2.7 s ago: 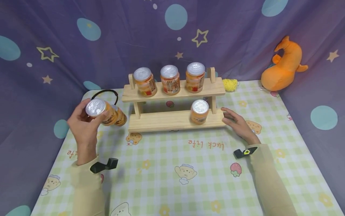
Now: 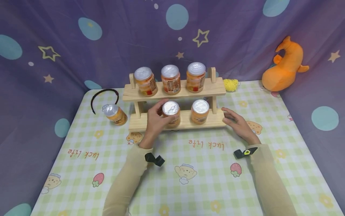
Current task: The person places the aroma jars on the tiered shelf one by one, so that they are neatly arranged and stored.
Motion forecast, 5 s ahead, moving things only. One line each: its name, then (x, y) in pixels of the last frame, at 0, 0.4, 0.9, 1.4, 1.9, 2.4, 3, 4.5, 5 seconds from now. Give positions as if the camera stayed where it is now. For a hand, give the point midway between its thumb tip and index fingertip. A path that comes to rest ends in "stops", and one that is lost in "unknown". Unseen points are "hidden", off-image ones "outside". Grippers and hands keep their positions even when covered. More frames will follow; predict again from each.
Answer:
left hand: (169, 107) (171, 107) (171, 107) (166, 107) (139, 105) (115, 104) (97, 105) (110, 109) (109, 109)

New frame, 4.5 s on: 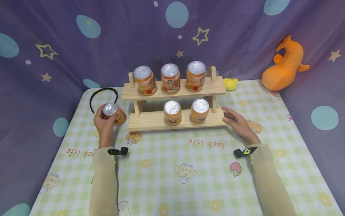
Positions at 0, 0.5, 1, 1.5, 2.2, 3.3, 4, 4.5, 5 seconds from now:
orange aroma jar with foil lid: (115, 114) (114, 114) (111, 113) (109, 111) (114, 108) (135, 110) (146, 113) stops
left hand: (109, 108) (108, 108) (105, 107) (103, 105) (109, 102) (130, 103) (142, 107) stops

